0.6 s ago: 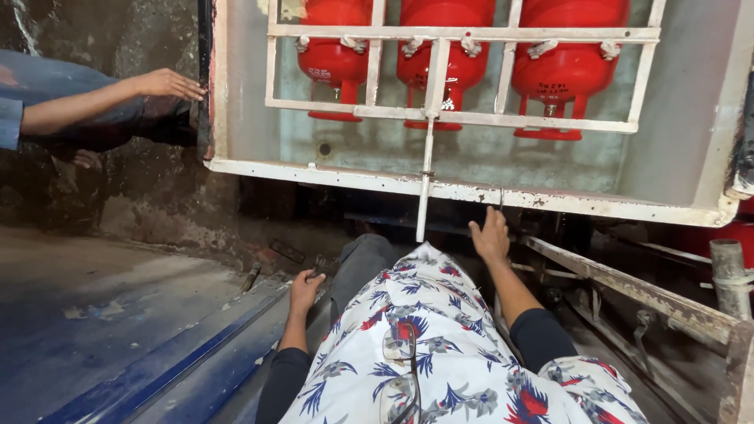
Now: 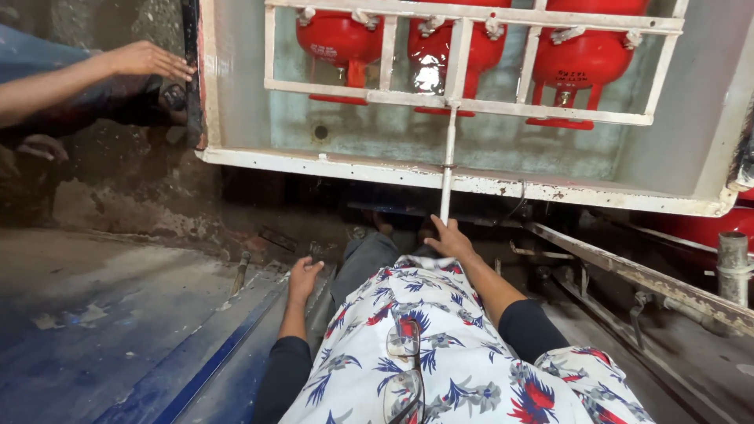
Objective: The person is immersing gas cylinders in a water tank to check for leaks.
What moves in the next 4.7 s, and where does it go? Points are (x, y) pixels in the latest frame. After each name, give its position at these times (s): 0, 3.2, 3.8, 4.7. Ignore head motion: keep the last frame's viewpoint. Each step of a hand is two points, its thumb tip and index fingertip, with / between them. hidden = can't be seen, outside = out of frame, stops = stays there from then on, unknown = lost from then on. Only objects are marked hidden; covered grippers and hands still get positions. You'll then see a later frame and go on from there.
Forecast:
red gas cylinder: (457, 41) (457, 41) (457, 41) outside
left hand: (323, 263)/(313, 257) (325, 228)/(316, 223) (328, 227)/(319, 225) (467, 52)/(442, 22)
right hand: (426, 240)/(434, 216) (493, 251)/(498, 240) (483, 278)/(486, 272) (603, 89)/(654, 76)

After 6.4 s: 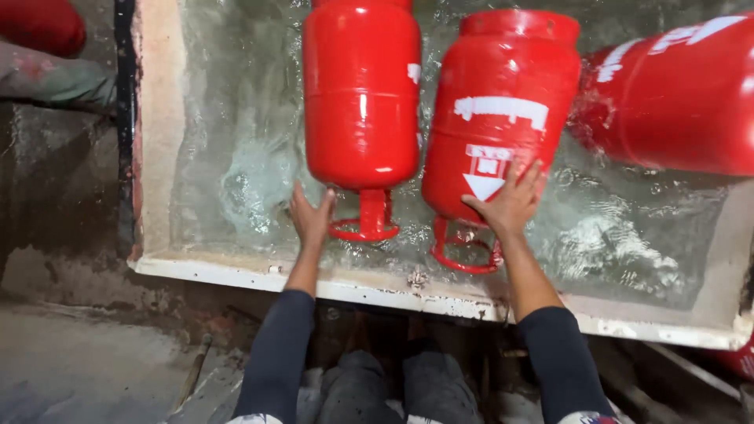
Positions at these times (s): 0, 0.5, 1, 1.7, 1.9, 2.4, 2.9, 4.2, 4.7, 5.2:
red gas cylinder: (501, 124) (447, 107) (498, 45) (498, 45) (498, 45) (498, 45) (498, 45) (498, 45) (498, 45) hidden
red gas cylinder: (672, 100) (672, 100) (672, 100) (654, 135) (618, 133) (541, 102) (541, 87) (478, 53) stops
red gas cylinder: hidden hidden hidden hidden hidden (699, 116) (699, 116) (699, 116) (699, 116) (649, 127)
left hand: (333, 192)/(295, 181) (383, 262)/(358, 256) (391, 260)/(368, 253) (389, 261)/(367, 263) (388, 259)/(366, 257) (382, 262)/(361, 262) (385, 263)/(364, 262) (397, 261)/(376, 260) (392, 258)/(371, 256) (388, 264)/(367, 262)
right hand: (463, 196)/(521, 152) (416, 194)/(449, 140) (540, 163)/(585, 134) (656, 217)/(697, 231) (590, 233)/(645, 238) (622, 232)/(604, 220) (518, 215)/(535, 229) (523, 274)/(528, 269) (663, 260)/(671, 265) (665, 251)/(671, 261)

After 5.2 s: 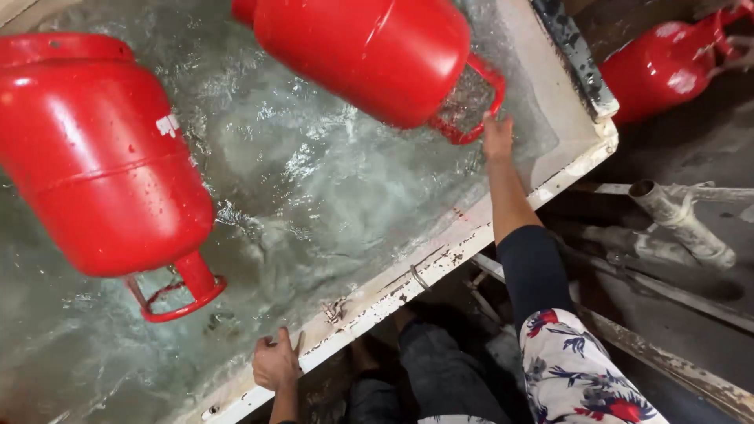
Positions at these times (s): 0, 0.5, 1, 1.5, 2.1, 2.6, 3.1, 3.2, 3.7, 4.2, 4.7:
red gas cylinder: (100, 165) (100, 165) (66, 260) (55, 250) (56, 245) (116, 236) (82, 245) (79, 251) (89, 242) (92, 243) (96, 249)
red gas cylinder: (365, 47) (327, 85) (289, 96) (265, 114) (245, 128) (231, 121) (216, 131) (218, 139) (230, 135) (225, 126) (213, 123)
left hand: (283, 330)/(270, 342) (269, 348)/(254, 358) (120, 372)/(145, 357) (160, 337)/(183, 316) (167, 342)/(196, 328) (193, 336)/(220, 329) (178, 344)/(207, 334) (174, 345)/(203, 335) (181, 336)/(209, 327) (171, 336)/(197, 326) (171, 312)/(193, 302)
right hand: (483, 116)/(500, 114) (466, 140)/(441, 145) (416, 196)/(385, 213) (385, 210)/(364, 230) (363, 217)/(346, 233) (353, 221)/(335, 239) (341, 215)/(326, 233) (340, 216)/(324, 235) (344, 216)/(329, 238) (342, 218)/(323, 242) (351, 374)/(321, 328)

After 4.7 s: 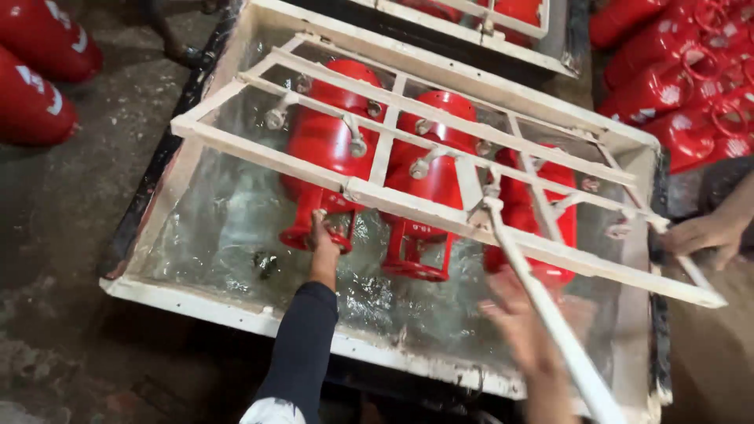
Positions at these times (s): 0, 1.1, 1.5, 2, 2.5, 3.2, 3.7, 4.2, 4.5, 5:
red gas cylinder: (333, 141) (346, 129) stops
red gas cylinder: (533, 212) (533, 212) (533, 212) (533, 212) (543, 223) (519, 220) (500, 225) (504, 215) stops
left hand: (309, 209)/(323, 218) (444, 317)/(443, 310) (423, 330)/(418, 328) (452, 324)/(442, 321) (413, 298)/(401, 300) (407, 305)/(390, 306) (409, 308)/(390, 309) (407, 311)/(389, 314) (409, 312)/(388, 317) (403, 310)/(386, 313)
right hand: (555, 289)/(518, 268) (405, 349)/(416, 325) (406, 348)/(421, 328) (408, 343)/(428, 325) (522, 308)/(529, 320) (508, 303)/(509, 319) (501, 308)/(494, 314) (501, 306)/(507, 307) (507, 304)/(505, 303) (501, 300)/(493, 298)

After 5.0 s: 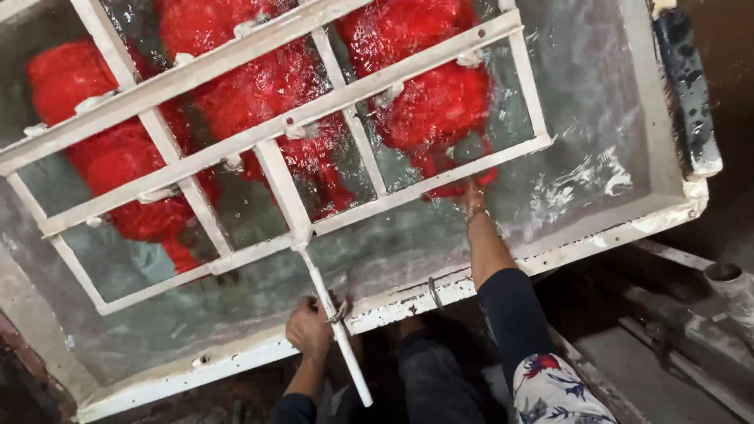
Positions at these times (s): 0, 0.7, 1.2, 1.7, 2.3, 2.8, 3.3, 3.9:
red gas cylinder: (415, 61) (415, 59) (422, 57) (412, 57) (414, 61) (407, 56) (406, 36) (406, 36)
right hand: (467, 171)/(462, 169) (470, 175)/(465, 172) (473, 161)/(462, 159) (461, 169)/(462, 167) (449, 177)/(449, 170) (448, 175)/(448, 168) (390, 201)/(389, 194) (320, 245)/(323, 228)

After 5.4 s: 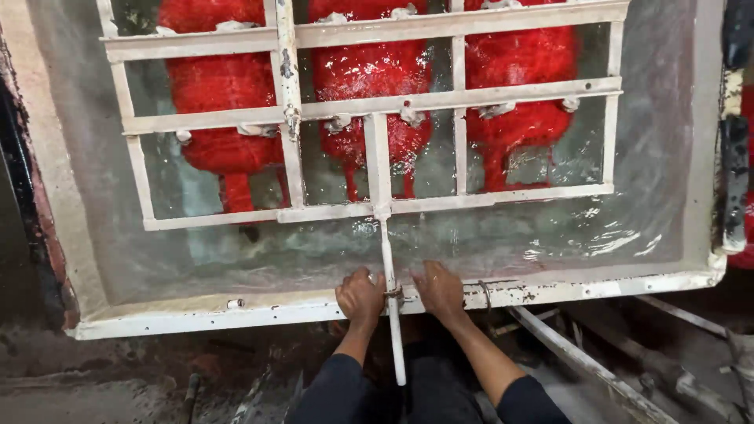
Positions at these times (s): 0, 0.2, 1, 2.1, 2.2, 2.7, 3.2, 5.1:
left hand: (381, 274)/(369, 277) (382, 275)/(369, 278) (195, 309)/(171, 340) (220, 307)/(241, 305) (209, 307)/(232, 305) (200, 303)/(223, 308) (190, 305)/(221, 306) (195, 298)/(226, 301)
right hand: (413, 274)/(426, 261) (410, 273)/(422, 272) (408, 266)/(430, 266) (420, 263)/(438, 265) (420, 263)/(439, 263) (419, 262)/(438, 264) (420, 257)/(435, 257) (522, 131)/(510, 162)

